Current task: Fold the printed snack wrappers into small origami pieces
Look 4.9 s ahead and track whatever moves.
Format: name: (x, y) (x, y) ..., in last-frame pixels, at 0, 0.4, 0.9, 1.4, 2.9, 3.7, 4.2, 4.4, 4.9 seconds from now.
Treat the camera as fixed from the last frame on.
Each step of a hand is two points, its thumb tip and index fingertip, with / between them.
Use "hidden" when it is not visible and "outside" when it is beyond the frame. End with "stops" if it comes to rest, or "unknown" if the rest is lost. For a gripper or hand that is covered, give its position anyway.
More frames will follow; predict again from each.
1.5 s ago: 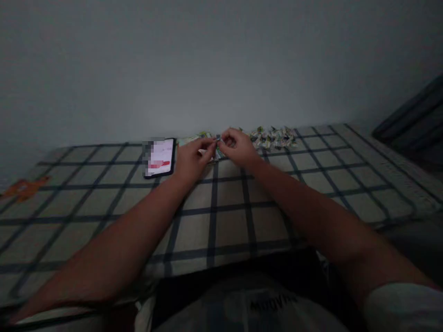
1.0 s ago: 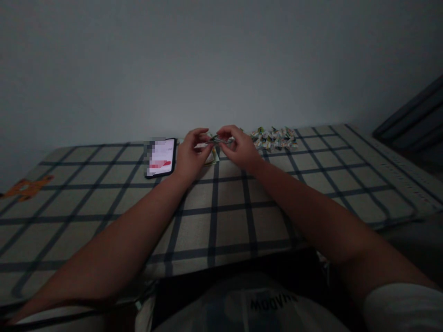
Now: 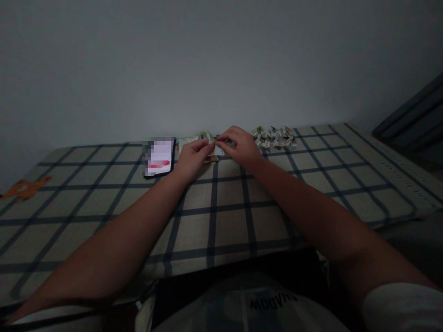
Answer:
left hand: (218, 145)/(217, 145) (219, 147)/(218, 148) (218, 145)/(217, 151) (215, 146)/(215, 152) (216, 143)/(215, 143) (216, 140)/(216, 153) (213, 135)/(218, 151) (213, 139)/(213, 138) (216, 147)/(216, 140)
right hand: (216, 144)/(217, 143) (218, 145)/(214, 144) (219, 145)/(219, 148) (218, 147)/(217, 149) (218, 143)/(218, 144) (219, 132)/(224, 141) (217, 140)/(219, 145) (211, 154)/(212, 152) (210, 161)/(212, 162)

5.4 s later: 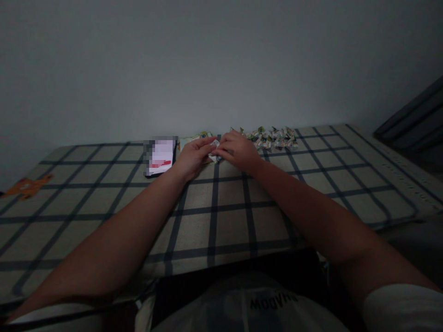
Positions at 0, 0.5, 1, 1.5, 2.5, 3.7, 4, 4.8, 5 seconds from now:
partly folded printed snack wrapper: (214, 149) (214, 147) (217, 147) (219, 143) (220, 143) (215, 145) (215, 145) stops
left hand: (217, 146)/(217, 140) (214, 146)/(213, 134) (215, 142)/(207, 140) (217, 141)/(213, 145) (220, 142)/(217, 144) (210, 139)/(205, 143) (214, 143)/(209, 132) (216, 144)/(209, 144) (217, 146)/(212, 144)
right hand: (212, 153)/(215, 154) (213, 152)/(214, 152) (219, 138)/(221, 145) (220, 134)/(221, 141) (221, 135)/(221, 141) (216, 138)/(217, 143) (217, 141)/(219, 147) (218, 142)/(214, 143) (219, 143)/(215, 143)

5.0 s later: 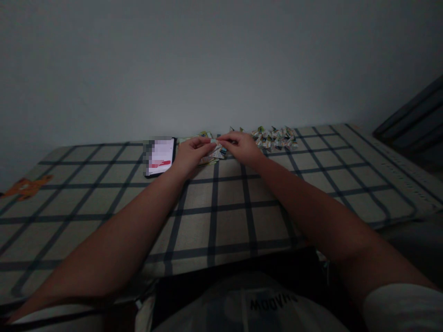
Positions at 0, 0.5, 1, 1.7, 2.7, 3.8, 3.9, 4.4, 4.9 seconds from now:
partly folded printed snack wrapper: (217, 148) (217, 152) (215, 144) (217, 143) (215, 137) (214, 141) (214, 140) (212, 143) (210, 143)
left hand: (217, 145)/(212, 144) (218, 150)/(213, 151) (212, 140)/(209, 143) (214, 139)/(210, 143) (209, 135)/(204, 141) (210, 137)/(206, 139) (211, 136)/(207, 141) (207, 135)/(205, 138) (206, 133)/(202, 140)
right hand: (219, 143)/(215, 143) (221, 146)/(214, 149) (215, 136)/(217, 139) (213, 139)/(217, 144) (211, 144)/(215, 144) (214, 151)/(223, 157) (214, 151)/(223, 157) (214, 154)/(223, 158) (213, 155)/(221, 161)

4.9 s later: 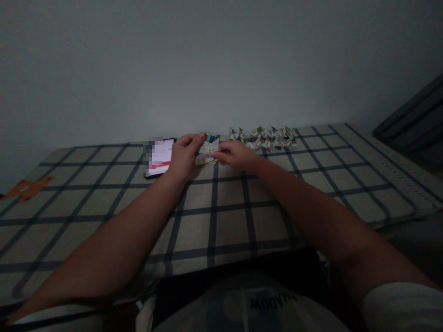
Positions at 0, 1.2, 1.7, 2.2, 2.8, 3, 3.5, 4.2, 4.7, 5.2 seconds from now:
partly folded printed snack wrapper: (210, 144) (213, 137) (212, 149) (211, 148) (214, 148) (215, 148) (216, 146) (219, 151) (215, 144) (217, 144)
left hand: (206, 134)/(202, 141) (213, 138)/(210, 145) (212, 142)/(211, 136) (215, 147)/(212, 137) (217, 148)/(217, 139) (215, 147)/(217, 138) (220, 149)/(218, 135) (221, 152)/(221, 146) (213, 141)/(215, 142) (217, 147)/(216, 147)
right hand: (213, 155)/(221, 161) (215, 146)/(222, 149) (220, 146)/(218, 147) (217, 157)/(217, 157) (218, 146)/(217, 149) (218, 147)/(218, 150) (219, 146)/(218, 146) (218, 148)/(220, 151) (213, 140)/(218, 146) (217, 142)/(223, 150)

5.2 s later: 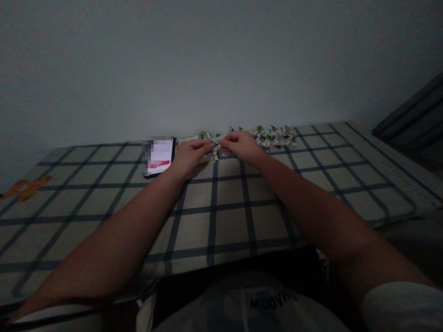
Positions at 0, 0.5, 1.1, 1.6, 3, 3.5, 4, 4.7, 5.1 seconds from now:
partly folded printed snack wrapper: (217, 143) (213, 143) (216, 144) (215, 143) (212, 135) (210, 135) (209, 133) (216, 139) (222, 148)
left hand: (217, 146)/(216, 145) (213, 138)/(211, 143) (215, 142)/(214, 148) (212, 141)/(213, 143) (209, 136)/(208, 136) (208, 135)/(206, 137) (207, 132)/(207, 139) (215, 141)/(217, 142) (221, 146)/(220, 149)
right hand: (216, 141)/(222, 149) (215, 136)/(220, 145) (217, 136)/(220, 142) (218, 132)/(220, 139) (213, 141)/(218, 150) (214, 144)/(217, 151) (214, 140)/(218, 150) (216, 138)/(226, 147) (215, 132)/(231, 147)

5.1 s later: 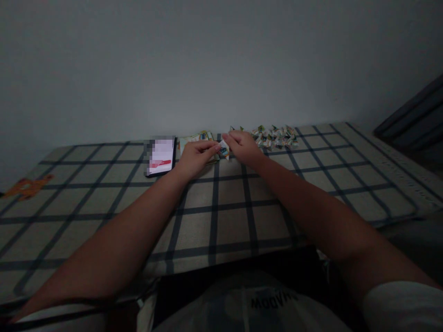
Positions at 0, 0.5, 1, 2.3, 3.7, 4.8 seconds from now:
partly folded printed snack wrapper: (224, 148) (219, 141) (215, 141) stops
left hand: (223, 146)/(222, 149) (215, 139)/(218, 143) (214, 139)/(211, 130) (218, 142)/(217, 138) (217, 140)/(217, 132) (215, 137)/(211, 134)
right hand: (217, 132)/(233, 147) (217, 135)/(227, 149) (215, 144)/(216, 144) (217, 146)/(214, 142) (221, 139)/(217, 133) (222, 143)/(214, 140)

